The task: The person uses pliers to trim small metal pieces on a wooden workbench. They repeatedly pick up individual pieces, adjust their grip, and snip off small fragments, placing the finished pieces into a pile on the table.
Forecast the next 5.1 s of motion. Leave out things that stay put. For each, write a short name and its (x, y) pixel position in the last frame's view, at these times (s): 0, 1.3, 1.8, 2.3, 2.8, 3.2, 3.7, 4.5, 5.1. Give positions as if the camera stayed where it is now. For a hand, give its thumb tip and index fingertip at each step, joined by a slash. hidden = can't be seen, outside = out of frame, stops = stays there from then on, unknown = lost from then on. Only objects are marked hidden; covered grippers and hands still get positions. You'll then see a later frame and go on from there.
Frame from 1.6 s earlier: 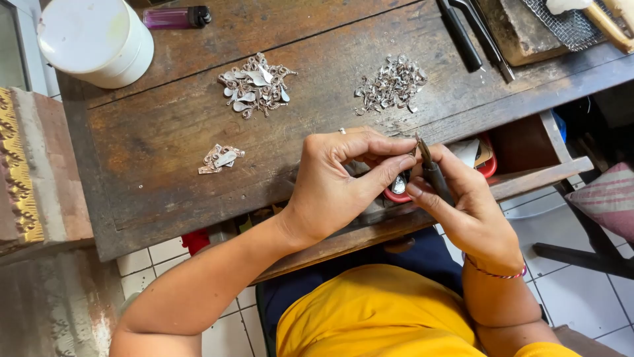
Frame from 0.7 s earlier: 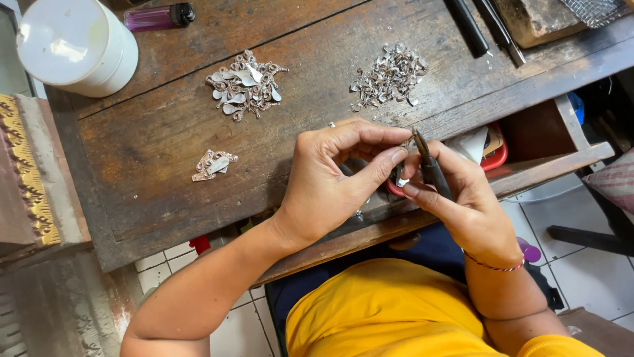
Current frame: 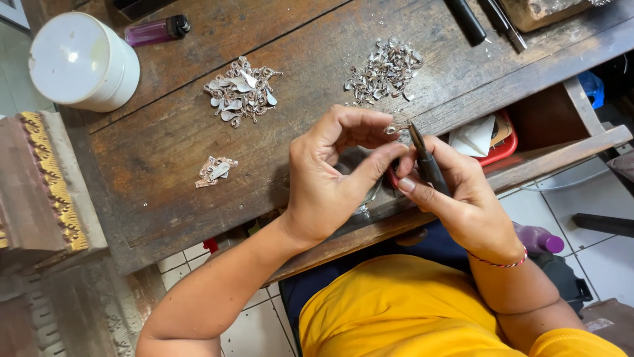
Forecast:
black-handled cutting pliers: (428, 164) (411, 165) (413, 172) (412, 176) (418, 176) stops
small teardrop silver piece: (398, 132) (376, 110) (383, 125) (383, 126) (387, 136) (392, 132) (394, 133) stops
left hand: (400, 149)/(385, 123) (369, 117)/(373, 102) (375, 130)/(381, 114) (380, 134)/(383, 115) (384, 141)/(388, 122) (384, 137)/(390, 118) (387, 140)/(391, 121) stops
right hand: (400, 180)/(405, 177) (389, 186)/(386, 183) (396, 191)/(379, 183) (390, 192)/(381, 187) (397, 193)/(388, 187) (397, 193)/(393, 193) (399, 195)/(394, 197) (400, 195)/(393, 196) (401, 191)/(387, 188)

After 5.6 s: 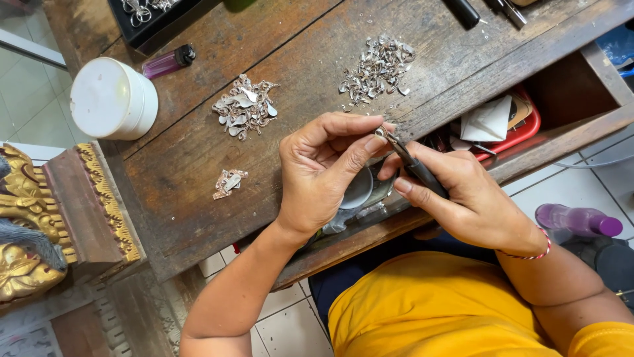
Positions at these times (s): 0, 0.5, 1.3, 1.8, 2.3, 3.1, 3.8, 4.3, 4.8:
black-handled cutting pliers: (418, 170) (417, 169) (429, 134) (358, 58) (395, 29) (392, 23) (381, 59) (381, 64) (385, 70)
small teardrop silver piece: (382, 132) (381, 131) (311, 86) (309, 94) (270, 85) (296, 41) (305, 59) (311, 62) (312, 65)
left hand: (377, 143)/(378, 125) (377, 142)/(376, 125) (301, 94)/(309, 80) (285, 94)/(293, 82) (246, 83)/(243, 72) (314, 58)/(286, 25) (301, 68)/(313, 45) (309, 72)/(320, 48) (312, 73)/(323, 53)
right hand: (397, 184)/(384, 179) (396, 181)/(383, 176) (407, 144)/(392, 136) (371, 47)/(318, 41) (380, 22)/(369, 10) (389, 22)/outside (387, 43)/(344, 30) (381, 59)/(346, 40) (393, 60)/(360, 48)

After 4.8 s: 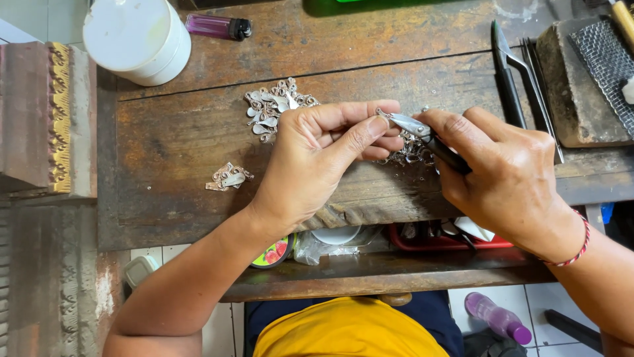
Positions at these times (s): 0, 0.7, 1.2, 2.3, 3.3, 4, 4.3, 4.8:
black-handled cutting pliers: (438, 146) (439, 150) (440, 145) (437, 147) (436, 151) (443, 130) (439, 172) (454, 137)
left hand: (383, 125)/(398, 109) (386, 128)/(400, 113) (382, 122)/(396, 109) (383, 125)/(398, 111) (383, 124)/(400, 114) (375, 123)/(392, 100) (388, 129)/(397, 107) (388, 132)/(386, 115)
right hand: (447, 140)/(425, 116) (444, 146)/(419, 121) (446, 144)/(420, 114) (450, 139)/(416, 114) (450, 159)/(422, 128) (449, 127)/(429, 108) (441, 164)/(403, 126) (443, 122)/(427, 103)

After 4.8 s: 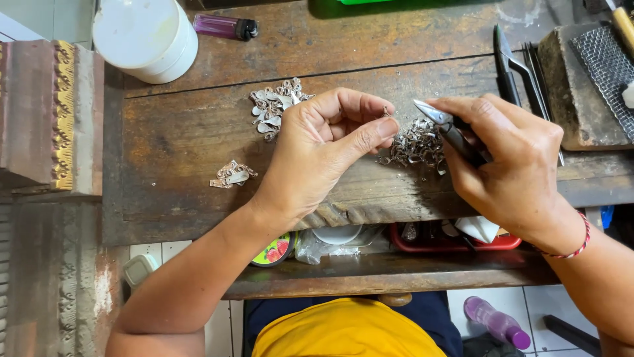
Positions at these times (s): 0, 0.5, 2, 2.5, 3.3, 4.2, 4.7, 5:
black-handled cutting pliers: (456, 137) (454, 136) (439, 153) (437, 158) (439, 162) (449, 142) stops
left hand: (392, 130)/(389, 113) (393, 130)/(386, 96) (384, 117)/(384, 106) (385, 120)/(385, 108) (371, 109)/(386, 97) (388, 125)/(384, 94) (386, 119)/(386, 103) (383, 117)/(389, 103)
right hand: (445, 122)/(430, 103) (456, 123)/(435, 100) (444, 144)/(421, 122) (448, 157)/(426, 130) (453, 155)/(413, 117) (453, 134)/(428, 101) (446, 134)/(425, 103) (445, 129)/(425, 102)

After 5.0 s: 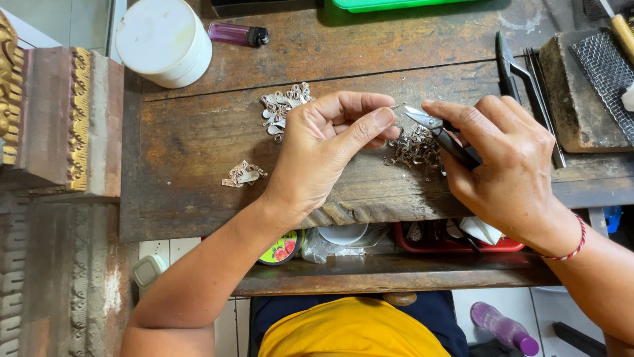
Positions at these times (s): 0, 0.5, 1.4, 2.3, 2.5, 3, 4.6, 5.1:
black-handled cutting pliers: (450, 139) (456, 136) (452, 135) (458, 145) (477, 127) (509, 114) hidden hidden
small looped silver piece: hidden hidden hidden hidden hidden hidden (264, 167) (297, 184)
left hand: (387, 119)/(393, 106) (386, 120)/(388, 107) (392, 120)/(373, 84) (249, 94)/(240, 62) (258, 98)/(241, 64) (247, 76)/(240, 69) (259, 172)/(257, 164) (293, 186)/(290, 182)
right hand: (448, 131)/(428, 105) (454, 132)/(435, 100) (453, 133)/(435, 99) (444, 140)/(432, 108) (451, 125)/(460, 88) (505, 107)/(495, 71) unknown

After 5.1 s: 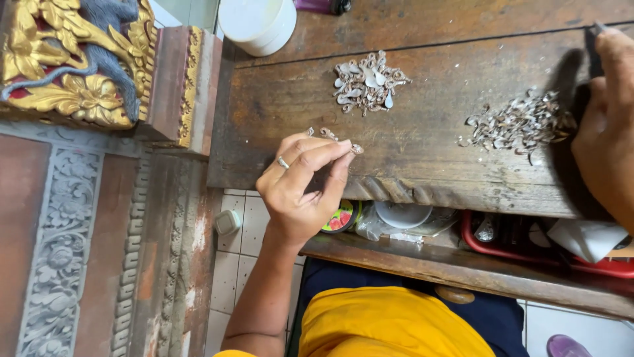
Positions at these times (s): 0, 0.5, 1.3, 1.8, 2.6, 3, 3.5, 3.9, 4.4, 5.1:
black-handled cutting pliers: hidden outside (568, 160) (572, 164) (563, 164) (566, 159) (566, 166) (564, 166) (561, 170) (560, 173)
small looped silver piece: (355, 149) (466, 54) (503, 111) (510, 118) (509, 116) (497, 100) (493, 112) (493, 111) (492, 113) (494, 118)
left hand: (350, 151)/(347, 146) (477, 82)/(467, 38) (493, 132)/(504, 112) (498, 141)/(510, 121) (493, 135)/(508, 110) (486, 114)/(482, 95) (483, 118)/(488, 118) (482, 119)/(485, 115) (480, 121)/(482, 119) (483, 126)/(481, 127)

